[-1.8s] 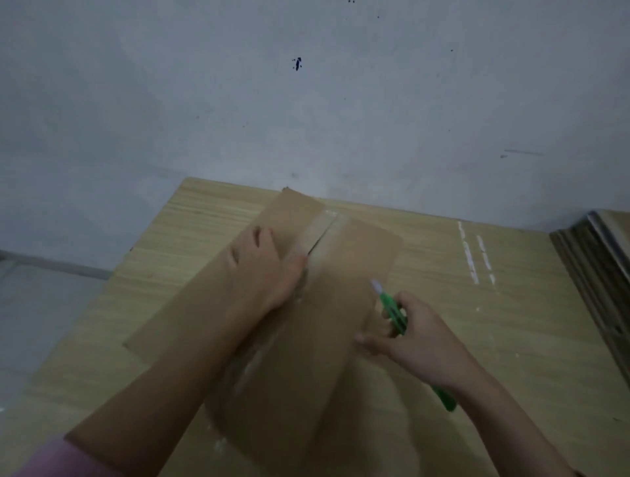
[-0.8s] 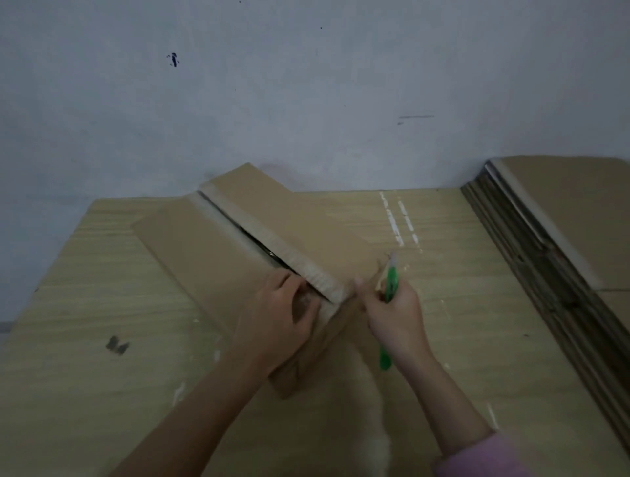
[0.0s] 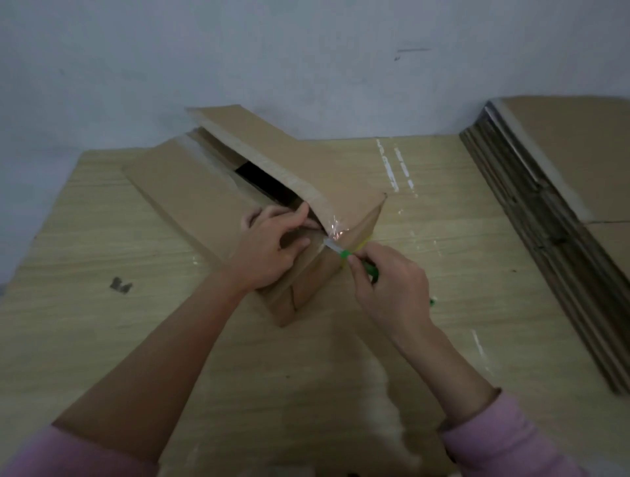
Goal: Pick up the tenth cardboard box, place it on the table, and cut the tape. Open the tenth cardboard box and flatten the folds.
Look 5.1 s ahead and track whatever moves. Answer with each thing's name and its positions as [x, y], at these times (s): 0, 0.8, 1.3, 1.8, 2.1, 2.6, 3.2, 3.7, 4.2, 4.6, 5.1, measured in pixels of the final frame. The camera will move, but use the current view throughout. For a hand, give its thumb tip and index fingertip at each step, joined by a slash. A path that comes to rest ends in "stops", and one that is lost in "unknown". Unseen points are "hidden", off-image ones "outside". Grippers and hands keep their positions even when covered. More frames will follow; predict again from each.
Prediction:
cardboard box with yellow printed lining: [258, 202] [256, 203] [255, 202] [252, 201] [252, 199] [261, 201] [271, 187] [176, 199] [5, 242] [82, 245] [24, 243]
green utility knife: [374, 269] [375, 248] [360, 261] [352, 266] [353, 265] [437, 287] [406, 303] [362, 327] stops
left hand: [313, 235]/[317, 204] [317, 236]/[319, 191] [333, 254]/[320, 184] [321, 231]/[318, 178] [318, 228]/[315, 175] [329, 242]/[318, 176] [322, 194]/[316, 177] [197, 273]/[184, 221] [154, 316]/[181, 269] [81, 204]/[79, 153] outside
right hand: [354, 255]/[359, 264] [364, 235]/[371, 246] [356, 238]/[357, 259] [344, 245]/[348, 269] [354, 247]/[351, 267] [421, 303]/[418, 282] [374, 193]/[375, 139] [319, 92]/[302, 42] [102, 149]/[102, 32] [170, 218]/[148, 61] [190, 269]/[126, 304]

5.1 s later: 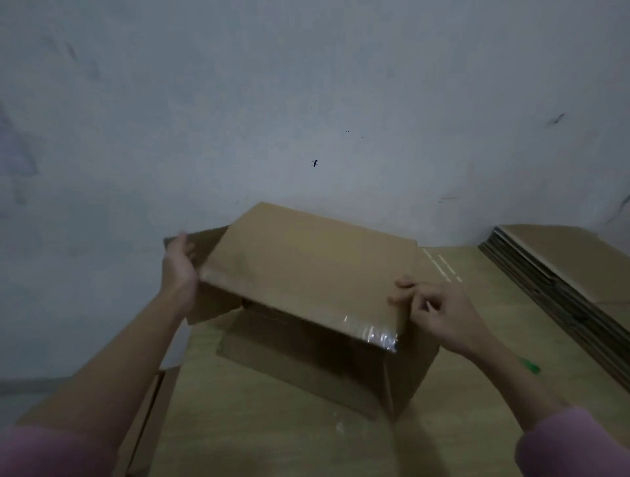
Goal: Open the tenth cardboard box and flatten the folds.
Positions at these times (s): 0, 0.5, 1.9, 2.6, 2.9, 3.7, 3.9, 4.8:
cardboard box with yellow printed lining: [310, 295] [312, 288] [320, 296] [355, 301] [370, 285] [341, 303] [340, 301] [340, 309]
left hand: [186, 232]/[196, 235] [348, 272]/[329, 244] [319, 249]/[332, 261] [405, 280]/[398, 260] [423, 282]/[405, 267] [290, 255]/[261, 240] [299, 263]/[272, 241] [322, 264]/[305, 249]
right hand: [409, 310]/[408, 319] [381, 250]/[395, 232] [341, 287]/[353, 265] [424, 335]/[413, 320] [424, 219]/[423, 223] [361, 247]/[377, 224] [331, 265]/[344, 241] [340, 263]/[353, 249]

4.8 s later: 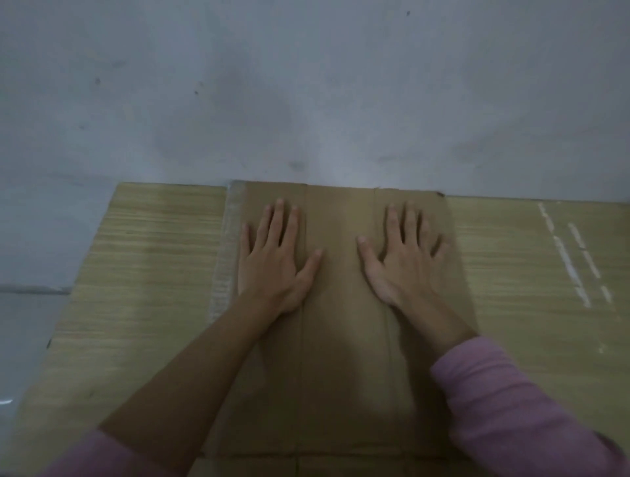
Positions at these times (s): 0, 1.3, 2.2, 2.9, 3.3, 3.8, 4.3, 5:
cardboard box with yellow printed lining: [345, 344] outside outside hidden hidden outside outside outside
left hand: [320, 251]/[292, 200] outside/[232, 398] [251, 456]/[196, 410] outside unknown
right hand: [362, 237]/[394, 202] [419, 462]/[460, 408] [437, 461]/[523, 459] unknown

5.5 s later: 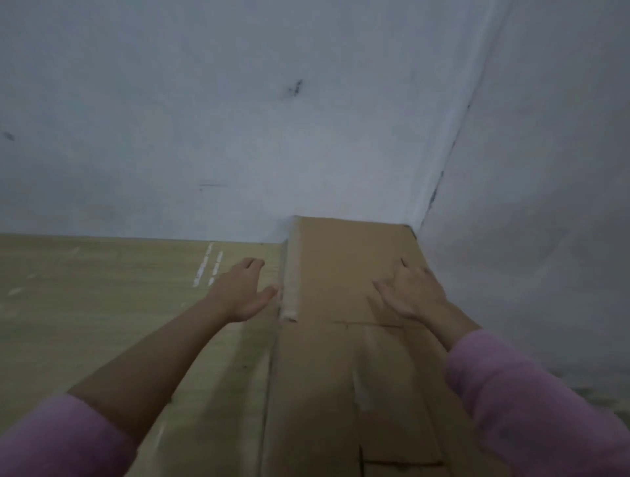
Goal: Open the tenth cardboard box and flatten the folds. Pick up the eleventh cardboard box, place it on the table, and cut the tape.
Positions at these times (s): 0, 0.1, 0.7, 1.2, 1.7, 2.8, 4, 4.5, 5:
left hand: [278, 279]/[263, 253] [255, 272]/[241, 243] outside outside outside outside outside outside outside
right hand: [373, 276]/[396, 262] [351, 266]/[374, 249] [48, 250]/[85, 217] outside outside outside outside outside outside

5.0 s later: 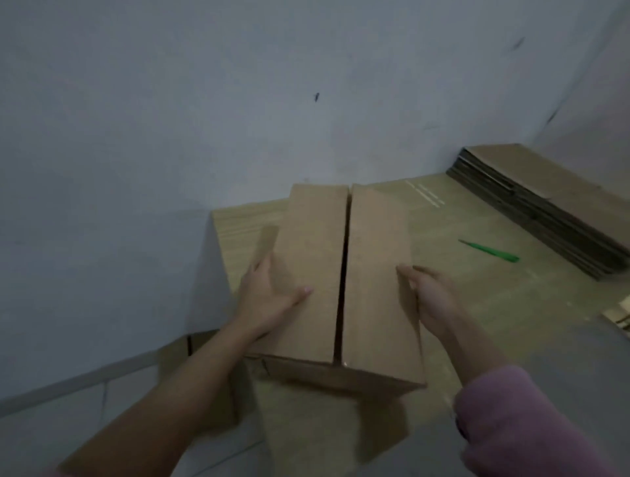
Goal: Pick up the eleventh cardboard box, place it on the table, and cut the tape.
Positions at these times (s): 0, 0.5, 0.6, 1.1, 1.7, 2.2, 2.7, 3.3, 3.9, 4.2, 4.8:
taped brown cardboard box: [343, 285] [376, 275] [372, 257] [387, 196] [392, 207] [417, 217] [407, 238] [385, 231] [383, 234] [383, 235] [391, 240]
green utility knife: [490, 251] [490, 251] [490, 251] [490, 250] [490, 250] [477, 188] [393, 195] [359, 200] [346, 203] [352, 200] [388, 217]
left hand: [320, 286]/[280, 254] [337, 266]/[313, 263] [335, 257]/[314, 258] [387, 229]/[379, 231] [425, 215]/[400, 196] [446, 239]/[414, 217] [378, 206]/[345, 205] [336, 202]/[320, 197] stops
right hand: [395, 272]/[392, 274] [433, 282]/[413, 291] [430, 258]/[411, 270] [431, 229]/[428, 172] [487, 251]/[482, 237] [479, 193]/[471, 193] [392, 198]/[379, 194] [367, 200]/[340, 194] [348, 201]/[335, 197] [356, 197]/[340, 198] [395, 213]/[379, 213]

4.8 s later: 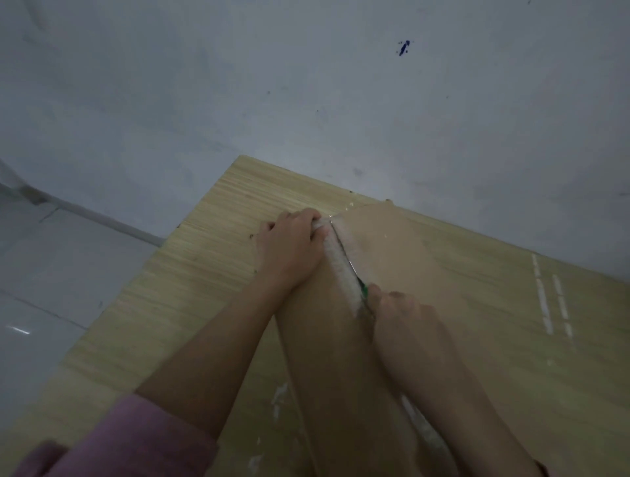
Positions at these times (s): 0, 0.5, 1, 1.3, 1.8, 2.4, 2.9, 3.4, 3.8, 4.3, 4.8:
taped brown cardboard box: [374, 325] [385, 358] [391, 370] [399, 338] [382, 339] [382, 344] [381, 342] [396, 351] [401, 349] [388, 336] [395, 337]
green utility knife: [364, 292] [411, 384] [440, 435] [477, 451] [476, 425] outside [509, 468] [506, 437] [499, 412] [525, 391] [533, 441]
left hand: [323, 221]/[318, 209] [362, 282]/[351, 241] [397, 395]/[398, 360] [411, 353]/[402, 319] [426, 409]/[398, 336] [474, 456]/[448, 384] [477, 469]/[450, 379] outside/[473, 367] outside/[479, 364] [487, 476]/[467, 356] outside/[475, 370]
right hand: [377, 294]/[365, 275] [430, 397]/[409, 343] [461, 456]/[436, 391] outside/[476, 408] outside/[480, 438] outside/[526, 448] [497, 475]/[504, 436] [514, 465]/[501, 424] [480, 470]/[490, 417] [535, 409]/[518, 378] [542, 445]/[520, 412]

